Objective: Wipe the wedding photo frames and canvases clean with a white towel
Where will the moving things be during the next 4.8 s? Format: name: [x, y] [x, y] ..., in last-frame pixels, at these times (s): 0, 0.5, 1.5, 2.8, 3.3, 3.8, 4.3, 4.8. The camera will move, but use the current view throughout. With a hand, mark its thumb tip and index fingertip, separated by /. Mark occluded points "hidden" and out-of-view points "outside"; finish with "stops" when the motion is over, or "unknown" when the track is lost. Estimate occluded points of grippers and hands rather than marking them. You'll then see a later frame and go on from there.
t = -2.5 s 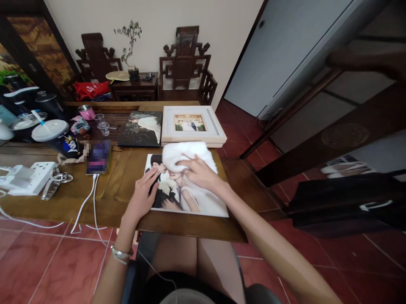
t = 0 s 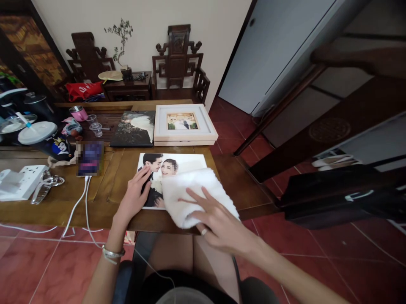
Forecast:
white towel: [197, 196] [196, 190] [188, 202] [167, 156] [194, 155] [200, 197] [200, 164] [201, 176]
right hand: [203, 225]/[187, 225] [198, 217]/[182, 214] [193, 236]/[176, 235] [161, 169]/[149, 166] [190, 163]/[178, 161] [208, 227]/[191, 229] [200, 181]/[187, 177] [205, 197]/[191, 196]

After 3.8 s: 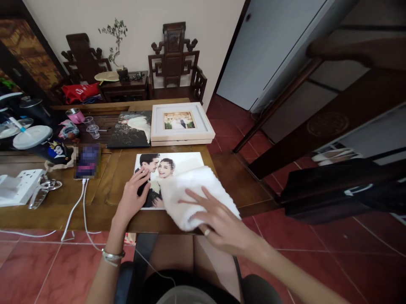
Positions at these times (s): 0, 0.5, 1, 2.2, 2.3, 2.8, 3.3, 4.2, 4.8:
white towel: [198, 197] [197, 164] [198, 176] [195, 163] [198, 180] [181, 158] [183, 204] [178, 159] [194, 181]
left hand: [150, 184]/[154, 174] [151, 183]/[154, 173] [149, 183]/[153, 171] [147, 182]/[152, 171] [147, 182]/[152, 171] [147, 182]/[152, 171] [147, 182]/[152, 171] [149, 184]/[153, 174] [123, 183]/[134, 168]
right hand: [206, 227]/[190, 229] [198, 180]/[185, 177] [203, 197]/[189, 196] [194, 180]/[180, 175] [199, 204]/[183, 202] [177, 174]/[164, 170] [193, 238]/[174, 239] [172, 173]/[160, 170] [182, 217]/[179, 199]

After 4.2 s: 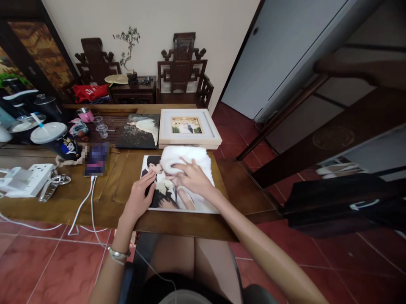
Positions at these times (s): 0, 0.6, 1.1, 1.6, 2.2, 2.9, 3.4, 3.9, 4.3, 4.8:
white towel: [186, 162] [201, 184] [262, 215] [273, 198] [220, 201] [215, 185] [211, 188] [201, 160] [212, 196] [200, 160]
wedding portrait canvas with yellow stand: [179, 184] [177, 186] [221, 176] [183, 186] [170, 189] [173, 184] stops
left hand: [156, 184]/[160, 175] [138, 180]/[148, 167] [148, 183]/[142, 167] [149, 186]/[149, 185] [146, 181]/[147, 182] [154, 191]/[155, 177] [152, 186]/[153, 172] [150, 184]/[153, 171] stops
right hand: [179, 175]/[167, 172] [189, 218]/[187, 200] [233, 194]/[246, 186] [267, 201]/[281, 195] [221, 222]/[215, 234] [221, 205]/[199, 203] [219, 213]/[198, 213] [207, 176]/[186, 172] [220, 220]/[198, 219] [204, 177]/[185, 173]

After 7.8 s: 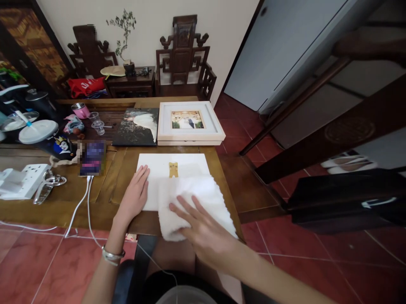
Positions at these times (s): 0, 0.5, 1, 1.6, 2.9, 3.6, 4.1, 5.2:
white towel: [193, 206] [186, 168] [186, 187] [183, 198] [158, 156] [172, 155] [198, 157] [213, 190]
left hand: [148, 182]/[152, 169] [148, 181]/[152, 169] [148, 182]/[152, 170] [148, 182]/[153, 170] [151, 183]/[154, 179] [152, 182]/[155, 176] [152, 182]/[153, 174] [151, 184]/[152, 169]
right hand: [195, 234]/[176, 231] [182, 186]/[166, 181] [189, 207]/[168, 205] [176, 221]/[167, 221] [153, 168]/[141, 170] [166, 163]/[153, 164] [195, 162]/[179, 159] [227, 215]/[199, 214]

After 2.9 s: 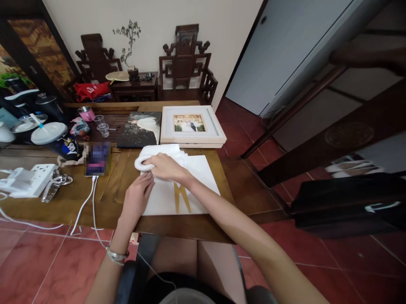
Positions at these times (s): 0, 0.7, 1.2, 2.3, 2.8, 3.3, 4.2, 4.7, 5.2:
white towel: [161, 158] [174, 157] [200, 159] [215, 191] [203, 160] [220, 205] [224, 214] [201, 162] [218, 198]
left hand: [154, 183]/[157, 180] [155, 183]/[158, 177] [155, 182]/[156, 175] [154, 184]/[155, 170] stops
right hand: [156, 169]/[145, 171] [169, 165]/[156, 165] [197, 164]/[181, 161] [229, 215]/[201, 214] [211, 173]/[190, 172] [240, 230]/[210, 230] [246, 241]/[216, 242] [207, 177]/[188, 174] [229, 224]/[206, 225]

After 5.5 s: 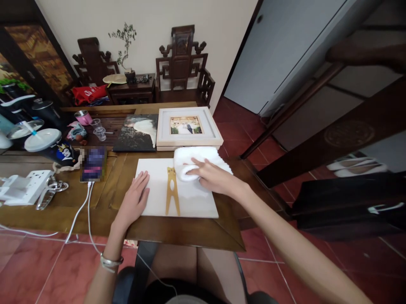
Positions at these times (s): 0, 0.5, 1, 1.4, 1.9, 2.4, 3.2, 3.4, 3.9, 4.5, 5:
white towel: [200, 164] [221, 220] [203, 169] [218, 214] [201, 164] [217, 211] [214, 212] [200, 177] [194, 209] [185, 185] [182, 175]
right hand: [206, 179]/[185, 177] [238, 250]/[209, 250] [211, 188]/[188, 186] [242, 244]/[210, 247] [208, 176]/[186, 176] [241, 240]/[208, 242] [239, 241]/[207, 242] [207, 198]/[182, 191] [199, 237]/[179, 235] [180, 207]/[166, 204] [177, 196]/[163, 193]

